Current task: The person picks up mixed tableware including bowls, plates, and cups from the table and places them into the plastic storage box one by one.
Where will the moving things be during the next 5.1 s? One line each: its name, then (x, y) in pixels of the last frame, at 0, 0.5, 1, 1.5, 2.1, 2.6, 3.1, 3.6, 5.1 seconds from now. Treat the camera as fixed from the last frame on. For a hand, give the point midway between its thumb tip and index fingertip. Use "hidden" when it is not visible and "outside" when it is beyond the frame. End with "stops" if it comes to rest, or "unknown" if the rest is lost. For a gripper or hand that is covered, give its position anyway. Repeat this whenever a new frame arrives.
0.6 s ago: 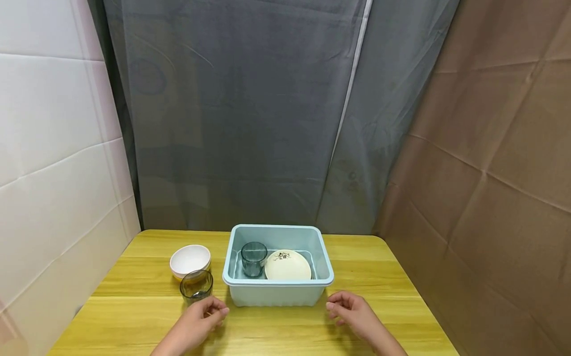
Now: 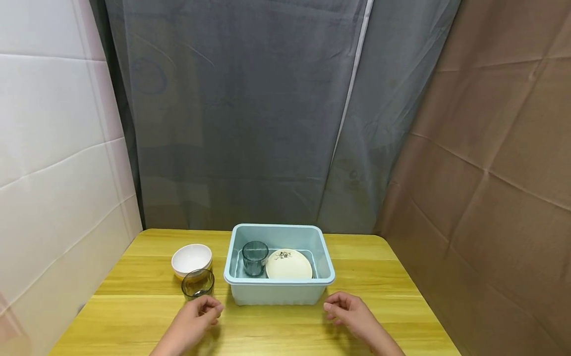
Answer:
smoky gray glass cup: (198, 284) (198, 284) (199, 289) (200, 293) (205, 307) (233, 320) (264, 321) (277, 323) hidden
left hand: (228, 308) (192, 282) (191, 282) (195, 283) (202, 296) (229, 307) (261, 307) (274, 310) unknown
right hand: (332, 306) (331, 309) (332, 310) (331, 311) (334, 309) (328, 310) (311, 312) (296, 311) unknown

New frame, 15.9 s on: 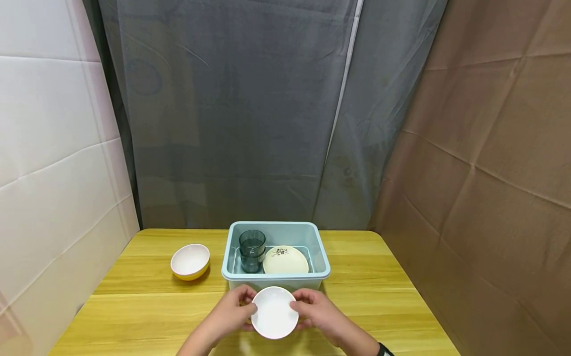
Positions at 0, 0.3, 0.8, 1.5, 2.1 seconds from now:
white bowl: (274, 312) (276, 313) (284, 312) (297, 264) hidden
left hand: (264, 306) (267, 306) (258, 297) (237, 302) unknown
right hand: (294, 303) (297, 304) (303, 304) (311, 255) unknown

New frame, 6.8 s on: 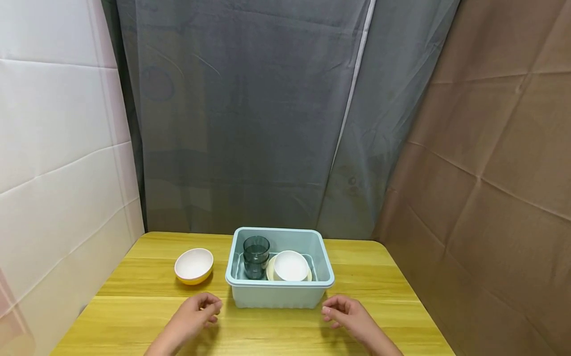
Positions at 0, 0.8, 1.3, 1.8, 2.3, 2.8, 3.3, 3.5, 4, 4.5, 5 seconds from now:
white bowl: (194, 264) (194, 264) (196, 265) (194, 264) (192, 263) (188, 260) (187, 276) (189, 290) (213, 318) (249, 327) (271, 329)
left hand: (225, 302) (183, 267) (183, 264) (182, 261) (180, 259) (175, 259) (176, 273) (179, 285) (206, 309) (241, 318) (261, 319)
right hand: (330, 309) (327, 316) (328, 319) (329, 320) (331, 319) (333, 318) (334, 316) (334, 316) (330, 318) (314, 318) (300, 316)

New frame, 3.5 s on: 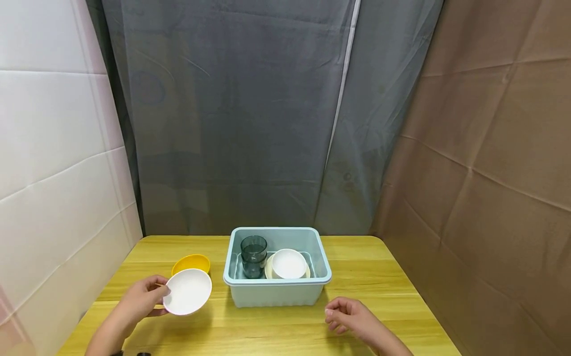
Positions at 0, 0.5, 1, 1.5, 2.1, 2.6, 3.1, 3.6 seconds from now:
white bowl: (187, 292) (212, 319) (248, 326) (269, 327) (278, 327) (282, 327) (301, 311) hidden
left hand: (178, 288) (205, 310) (241, 318) (260, 317) (269, 318) (270, 315) (252, 316) unknown
right hand: (332, 312) (329, 315) (312, 315) (299, 314) (298, 318) (302, 320) (314, 296) unknown

